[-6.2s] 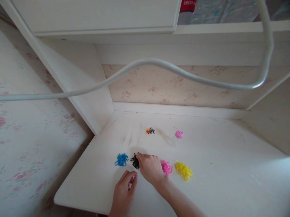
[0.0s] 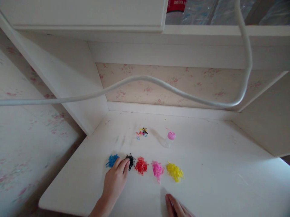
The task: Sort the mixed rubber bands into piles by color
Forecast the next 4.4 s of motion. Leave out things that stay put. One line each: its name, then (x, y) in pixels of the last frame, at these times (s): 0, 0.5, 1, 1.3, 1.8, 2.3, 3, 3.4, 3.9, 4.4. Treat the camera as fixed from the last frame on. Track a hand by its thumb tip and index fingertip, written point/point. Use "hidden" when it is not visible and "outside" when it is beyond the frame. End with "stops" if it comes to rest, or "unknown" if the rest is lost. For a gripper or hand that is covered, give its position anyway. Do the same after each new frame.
red rubber band: (138, 134) (138, 134) (138, 134) (138, 134) (138, 133) (137, 132) (142, 161) hidden hidden hidden
left hand: (128, 164)/(130, 160) (125, 174)/(135, 165) (128, 173)/(133, 167) (115, 182)/(118, 180) (108, 182)/(110, 180) (110, 182)/(112, 180) (112, 185)/(114, 181) (116, 180)/(119, 177) (136, 139)/(136, 140) (141, 131)/(140, 133)

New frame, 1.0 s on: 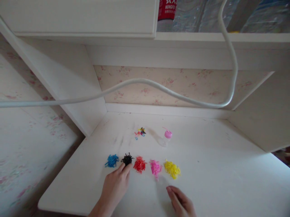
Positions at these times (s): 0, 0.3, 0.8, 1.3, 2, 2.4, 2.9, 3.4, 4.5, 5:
red rubber band: (136, 134) (136, 134) (136, 133) (136, 132) (140, 159) hidden hidden hidden hidden hidden
red rubber band: hidden hidden hidden hidden hidden (138, 133) (138, 133) (139, 132) (139, 163) hidden
left hand: (127, 172)/(132, 165) (115, 181)/(117, 178) (108, 181)/(109, 179) (109, 180)/(111, 179) (111, 183)/(113, 179) (115, 179)/(118, 175) (134, 139)/(135, 140) (139, 131)/(138, 132) (137, 164)/(139, 164) (120, 177)/(122, 173)

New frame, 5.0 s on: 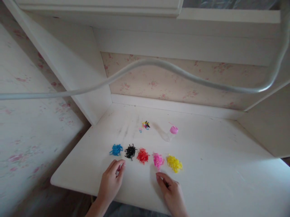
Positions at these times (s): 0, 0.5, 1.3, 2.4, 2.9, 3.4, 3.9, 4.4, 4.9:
red rubber band: hidden hidden (148, 127) (145, 134) (143, 155) hidden hidden hidden hidden
blue rubber band: (140, 131) (140, 131) (140, 131) (140, 131) (140, 131) (140, 131) (140, 131) (139, 130) (116, 145)
left hand: (124, 165)/(126, 162) (113, 167)/(114, 165) (114, 167)/(116, 165) (115, 168)/(118, 166) (118, 169)/(119, 166) (120, 164)/(122, 162) (140, 135)/(138, 135) (138, 131)/(137, 132) (116, 145)/(116, 145)
right hand: (158, 176)/(155, 177) (149, 132)/(148, 133) (148, 125)/(149, 127) (148, 136)/(147, 136) (147, 159)/(144, 158) (158, 169)/(155, 167) (163, 177)/(159, 175) (163, 178)/(158, 176) (161, 179)/(158, 177)

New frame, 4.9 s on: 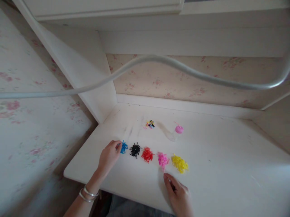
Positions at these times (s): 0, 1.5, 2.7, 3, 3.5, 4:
pink rubber band: hidden (149, 130) (166, 158) hidden hidden hidden
left hand: (121, 143)/(121, 143) (115, 162)/(117, 159) (118, 162)/(118, 159) (123, 155)/(124, 153) (150, 133)/(149, 133) (151, 126)/(149, 126)
right hand: (166, 179)/(163, 176) (149, 132)/(151, 133) (170, 159)/(167, 160) (179, 172)/(176, 171) (179, 175)/(175, 174) (180, 176)/(176, 175)

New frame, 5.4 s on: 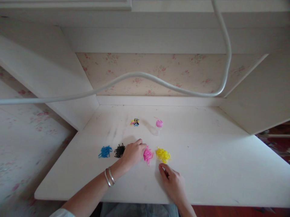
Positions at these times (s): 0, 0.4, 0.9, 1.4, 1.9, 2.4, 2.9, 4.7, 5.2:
red rubber band: hidden hidden hidden hidden hidden (132, 124) (132, 124) (130, 151) hidden
left hand: (145, 148)/(146, 151) (142, 146)/(144, 147) (108, 158)/(109, 156) (96, 166)/(96, 166) (94, 168)/(98, 168) (96, 167)/(99, 166) (96, 166)/(101, 166) (100, 168)/(102, 166) (101, 163)/(104, 160)
right hand: (161, 167)/(159, 166) (162, 167)/(159, 167) (161, 170)/(158, 169) (155, 164)/(155, 165) (131, 127)/(133, 126) (131, 124)/(134, 125) (131, 123)/(133, 125) (134, 153)/(132, 159) (155, 164)/(155, 160)

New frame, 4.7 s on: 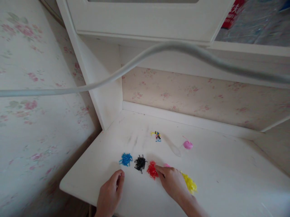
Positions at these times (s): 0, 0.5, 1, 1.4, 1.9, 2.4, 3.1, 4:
blue rubber band: (158, 140) (158, 140) (158, 140) (157, 140) (129, 150) (125, 157) hidden hidden
blue rubber band: hidden hidden hidden hidden (160, 140) (160, 140) (160, 140) (142, 149)
left hand: (123, 177)/(123, 175) (127, 172)/(127, 169) (159, 145)/(160, 144) (157, 141)/(157, 142) (131, 150)/(130, 151) (125, 162)/(125, 159) (116, 165)/(117, 163) (117, 164)/(119, 163)
right hand: (160, 171)/(156, 177) (186, 193)/(183, 188) (210, 208)/(203, 204) (209, 210)/(202, 204) unknown

